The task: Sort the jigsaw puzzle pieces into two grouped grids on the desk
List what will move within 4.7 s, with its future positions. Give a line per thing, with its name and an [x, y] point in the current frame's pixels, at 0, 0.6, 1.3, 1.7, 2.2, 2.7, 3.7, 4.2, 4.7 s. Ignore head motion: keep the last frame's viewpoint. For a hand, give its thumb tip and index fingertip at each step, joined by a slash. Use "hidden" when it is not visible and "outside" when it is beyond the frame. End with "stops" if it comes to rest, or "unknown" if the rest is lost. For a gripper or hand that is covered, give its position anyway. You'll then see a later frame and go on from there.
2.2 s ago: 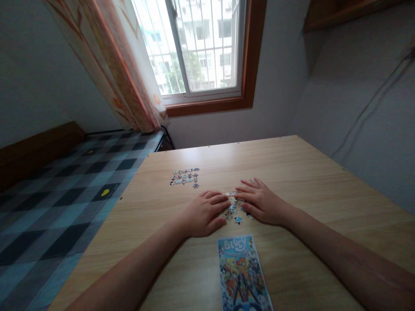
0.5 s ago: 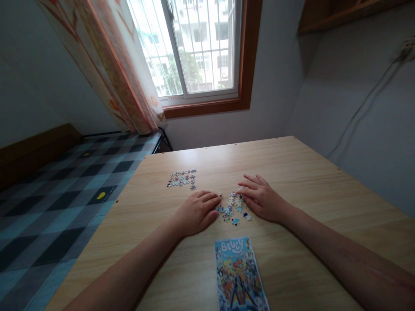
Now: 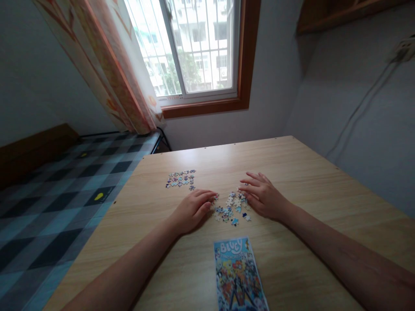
left hand: [211, 204]/[218, 198] [226, 232]/[232, 208] [221, 224]/[226, 207] [221, 221]/[225, 207] [220, 221]/[225, 207] [220, 221]/[225, 207] [221, 221]/[226, 207] stops
right hand: [246, 194]/[238, 192] [241, 200]/[234, 199] [254, 192]/[246, 190] [249, 195]/[242, 195] [253, 190]/[250, 189] [250, 195]/[245, 195] [248, 200]/[235, 195] [247, 199]/[241, 196] [244, 200]/[243, 198]

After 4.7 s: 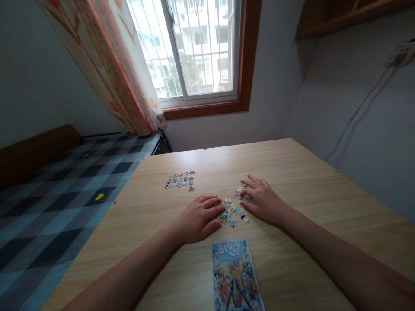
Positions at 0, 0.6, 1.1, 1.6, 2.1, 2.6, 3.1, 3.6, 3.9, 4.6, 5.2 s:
small jigsaw puzzle piece: hidden [240, 203] [232, 203] [183, 198] [181, 195] [184, 191] stops
left hand: [220, 225]/[226, 211] [220, 224]/[227, 213] [222, 228]/[229, 213] [178, 200]/[183, 202] [177, 197]/[180, 196] [183, 193]/[185, 193] [184, 193]/[185, 193] [184, 191]/[185, 191] [190, 195]/[192, 194] [203, 207]/[205, 207] [211, 213]/[214, 204]
right hand: [243, 202]/[241, 200] [241, 203]/[243, 205] [239, 204]/[237, 204] [255, 185]/[253, 186] [256, 185]/[253, 186] [254, 186]/[251, 187] [255, 187]/[251, 188] [255, 187]/[251, 187] [249, 195]/[245, 196] [245, 203]/[239, 203] [246, 199]/[243, 198]

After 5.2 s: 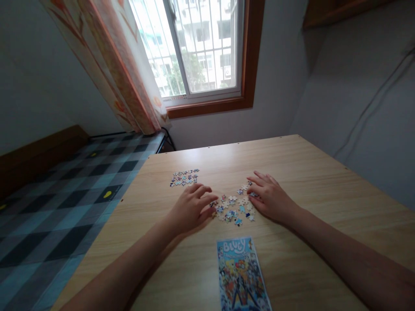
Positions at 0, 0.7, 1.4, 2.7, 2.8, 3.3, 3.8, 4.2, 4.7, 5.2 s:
small jigsaw puzzle piece: hidden hidden hidden hidden hidden hidden hidden hidden [227, 208] [177, 189]
left hand: [216, 210]/[219, 202] [226, 224]/[231, 205] [224, 218]/[226, 202] [227, 220]/[231, 203] [226, 218]/[230, 203] [223, 215]/[229, 204] [224, 216]/[228, 206] [224, 212]/[229, 206] [226, 209]/[229, 210] [183, 189]/[178, 189]
right hand: [251, 196]/[248, 196] [244, 203]/[236, 202] [243, 205]/[241, 206] [240, 209]/[236, 206] [240, 209]/[237, 207] [240, 208]/[239, 205] [241, 208]/[239, 205] [242, 206]/[243, 207] [238, 210]/[237, 212] [265, 181]/[259, 182]

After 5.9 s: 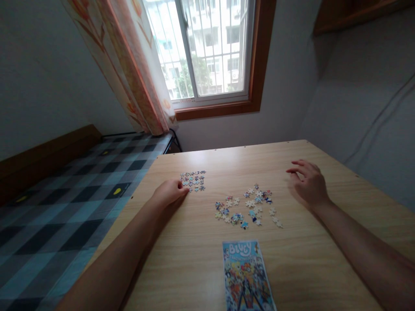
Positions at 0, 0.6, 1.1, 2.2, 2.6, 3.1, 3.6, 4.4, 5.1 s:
left hand: [188, 189]/[181, 194] [189, 188]/[181, 194] [192, 186]/[190, 189] [190, 189]/[191, 190] [192, 189]/[192, 189] [196, 189]/[196, 189] [197, 188]/[197, 189] [207, 213]/[199, 221] [208, 211]/[199, 221]
right hand: [293, 172]/[288, 173] [291, 174]/[286, 174] [291, 174]/[285, 175] [289, 174]/[284, 176] [290, 175]/[284, 176] [289, 175]/[284, 176] [284, 177]/[278, 178] [243, 218]/[235, 215] [244, 210]/[243, 213]

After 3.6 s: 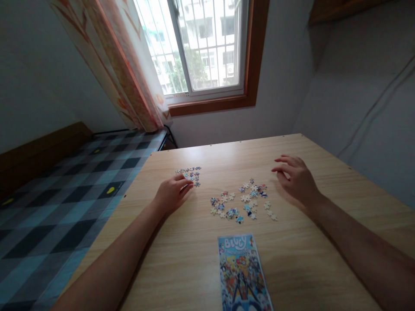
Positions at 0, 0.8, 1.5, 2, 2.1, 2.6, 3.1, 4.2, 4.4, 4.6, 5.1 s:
small jigsaw puzzle piece: hidden hidden hidden hidden [239, 210] [243, 201] [230, 214] [174, 191] [174, 190] [175, 188] [177, 185]
left hand: [192, 185]/[192, 186] [202, 209]/[194, 218] [203, 207]/[194, 217] [206, 206]/[195, 218] [206, 206]/[195, 218] [206, 208]/[195, 217] [230, 218]/[229, 219] [172, 192]/[174, 192] [174, 192]/[176, 193] [175, 191]/[177, 192] [177, 186]/[179, 186]
right hand: [278, 171]/[272, 173] [238, 214]/[229, 210] [239, 205]/[237, 208] [242, 211]/[241, 213] [242, 212]/[240, 213] [248, 199]/[249, 202] [240, 217]/[233, 212] [251, 204]/[248, 205] stops

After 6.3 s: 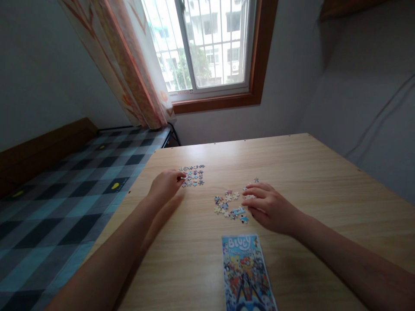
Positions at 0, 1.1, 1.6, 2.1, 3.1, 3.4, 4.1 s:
small jigsaw puzzle piece: hidden hidden hidden hidden [253, 205] [259, 196] [260, 185]
left hand: [184, 180]/[186, 179] [231, 214]/[234, 211] [237, 229]/[243, 221] [238, 227]/[241, 222] [238, 230]/[241, 223] [238, 230]/[241, 223] [234, 222]/[240, 218]
right hand: [251, 206]/[243, 207] [258, 201]/[245, 199] [262, 195]/[257, 197] [261, 208]/[255, 210] [259, 207]/[256, 209] [266, 201]/[263, 202] [262, 186]/[257, 183]

